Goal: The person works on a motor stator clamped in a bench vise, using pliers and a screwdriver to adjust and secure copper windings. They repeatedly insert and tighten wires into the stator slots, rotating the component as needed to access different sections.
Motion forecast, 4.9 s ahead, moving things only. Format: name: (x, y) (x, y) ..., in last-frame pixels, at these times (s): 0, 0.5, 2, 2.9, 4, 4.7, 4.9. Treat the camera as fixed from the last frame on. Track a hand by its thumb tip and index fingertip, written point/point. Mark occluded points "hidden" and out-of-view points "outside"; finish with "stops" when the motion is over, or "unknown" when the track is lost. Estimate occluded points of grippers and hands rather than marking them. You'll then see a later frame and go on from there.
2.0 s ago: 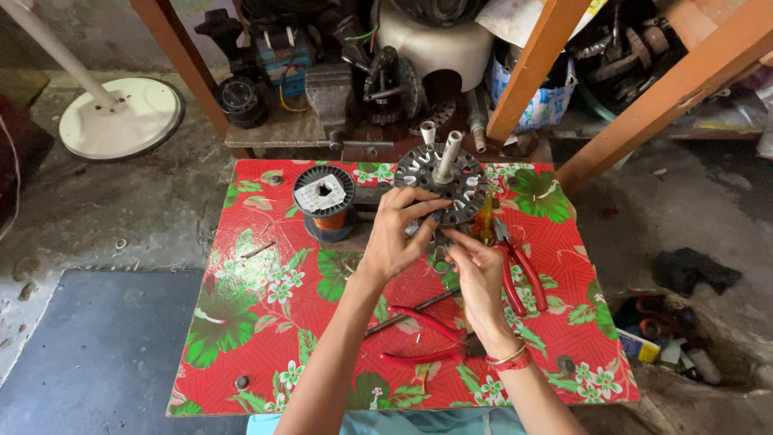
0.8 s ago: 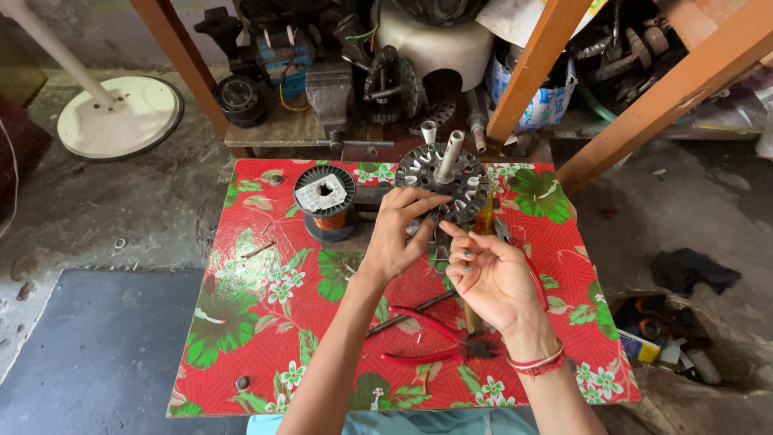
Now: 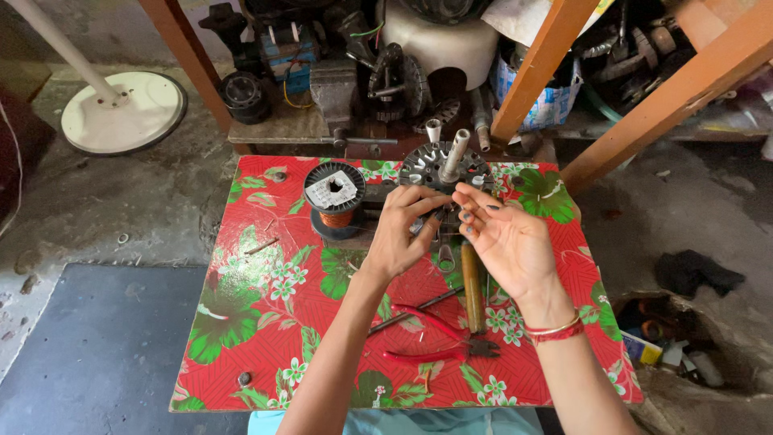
yellow-handled screwdriver: (490, 215) (490, 215) (490, 215) (529, 188) (336, 147) (354, 158) (354, 158)
thin copper wire strand: (455, 197) (458, 201) (457, 233) hidden hidden hidden hidden
right hand: (494, 208)/(462, 189) (492, 206)/(466, 171) (461, 243)/(459, 233) (528, 169)/(549, 134) (345, 154)/(347, 115) (371, 153)/(368, 126) (441, 180)/(440, 159)

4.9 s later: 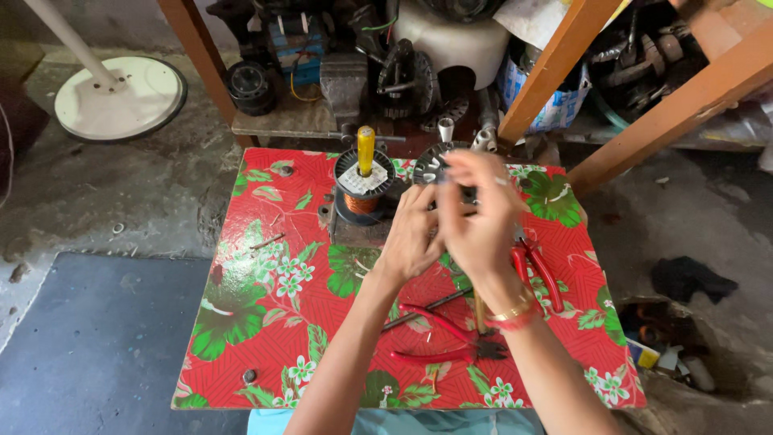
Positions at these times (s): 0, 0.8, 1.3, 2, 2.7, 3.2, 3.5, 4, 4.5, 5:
thin copper wire strand: hidden (462, 232) (453, 233) (470, 225) (473, 206) (466, 206) (467, 207) (483, 204) (478, 226) (459, 235)
right hand: (452, 180)/(453, 159) (465, 235)/(464, 229) (455, 238)/(453, 225) (485, 238)/(473, 226) (499, 213)/(474, 203) (480, 216)/(459, 201) (479, 216)/(459, 199) (495, 211)/(480, 194) (484, 233)/(484, 223) (461, 240)/(459, 229)

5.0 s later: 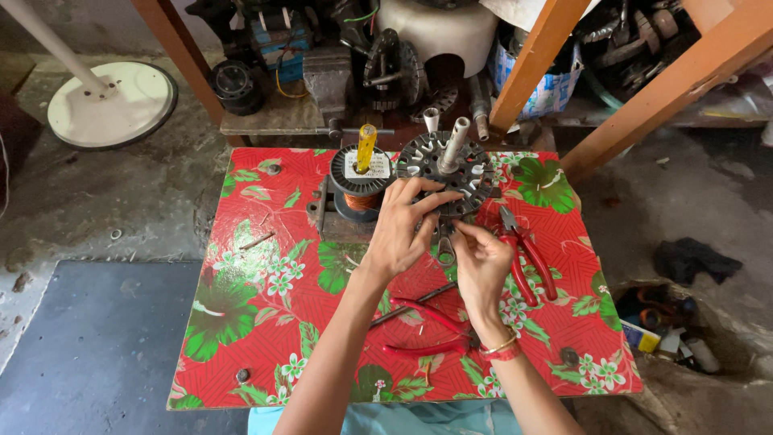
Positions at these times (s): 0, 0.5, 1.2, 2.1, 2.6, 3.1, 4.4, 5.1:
yellow-handled screwdriver: (366, 152) (366, 152) (366, 152) (366, 152) (366, 152) (347, 152) (375, 275) (375, 275)
left hand: (431, 220)/(457, 193) (329, 160)/(317, 140) (345, 171)/(313, 112) (325, 146)/(326, 121) (312, 183)/(296, 147) (357, 162)/(352, 152) (442, 214)/(464, 191) (436, 208)/(454, 191)

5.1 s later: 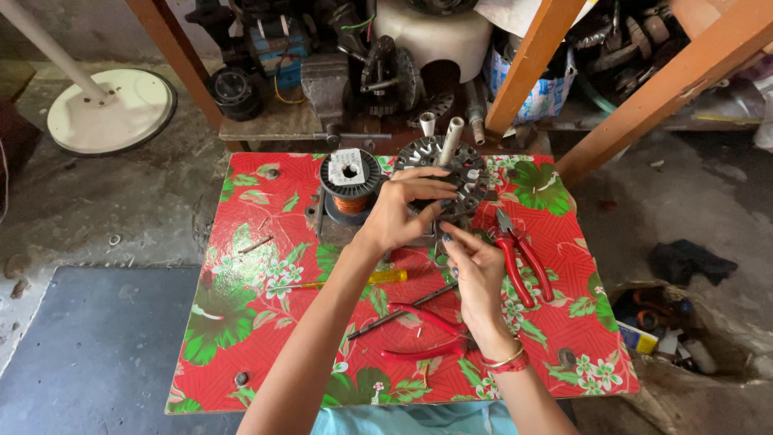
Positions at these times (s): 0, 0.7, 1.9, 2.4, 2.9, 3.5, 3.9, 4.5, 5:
thin copper wire strand: (441, 230) (435, 230) (441, 218) (450, 199) (466, 190) (466, 192) (469, 214) (446, 227) (438, 232)
right hand: (447, 243)/(444, 228) (444, 242)/(434, 229) (472, 229)/(444, 219) (497, 209)/(454, 198) (508, 199)/(469, 183) (505, 195)/(474, 177) (477, 224)/(472, 211) (450, 229)/(449, 226) (439, 246)/(440, 226)

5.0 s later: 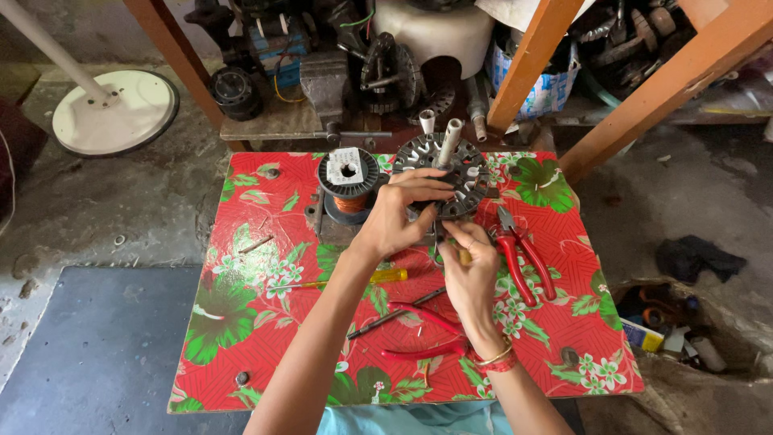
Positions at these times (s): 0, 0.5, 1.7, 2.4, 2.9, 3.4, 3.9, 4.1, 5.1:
thin copper wire strand: (440, 230) (443, 225) (443, 224) (442, 224) (429, 247) (438, 258) (456, 261) (483, 252) (470, 216)
left hand: (430, 213)/(449, 195) (430, 214)/(450, 195) (430, 225)/(458, 194) (441, 226)/(455, 194) (438, 221)/(454, 196) (441, 222)/(453, 197) (443, 219)/(452, 198) (443, 219)/(451, 199) (441, 198)/(445, 183)
right hand: (441, 244)/(442, 223) (447, 235)/(447, 222) (448, 232)/(447, 221) (454, 235)/(444, 221) (441, 256)/(431, 236) (452, 275)/(442, 262) (467, 276)/(453, 255) (491, 267)/(473, 235) (473, 221)/(466, 224)

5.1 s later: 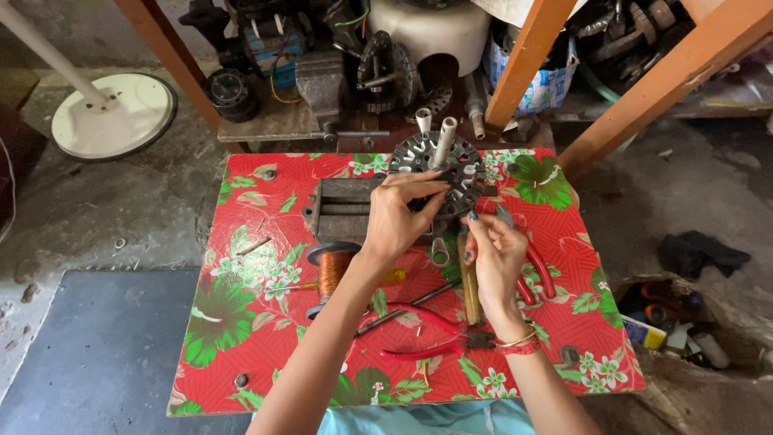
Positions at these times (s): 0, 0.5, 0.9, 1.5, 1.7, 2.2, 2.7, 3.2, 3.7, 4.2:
thin copper wire strand: (469, 215) (448, 227) (445, 224) (440, 223) (443, 210) (452, 203) (456, 198) (459, 189) stops
left hand: (440, 197)/(443, 182) (438, 198)/(443, 182) (429, 199)/(443, 178) (427, 210)/(447, 184) (424, 215)/(446, 184) (438, 222)/(449, 183) (434, 227)/(453, 195) (432, 222)/(446, 201) stops
right hand: (473, 220)/(465, 223) (453, 230)/(443, 230) (445, 237)/(448, 226) (447, 232)/(443, 221) (454, 222)/(444, 208) (469, 208)/(448, 201) (468, 203)/(460, 202) (471, 191)/(464, 190) (460, 196)/(458, 190) (458, 195)/(458, 190)

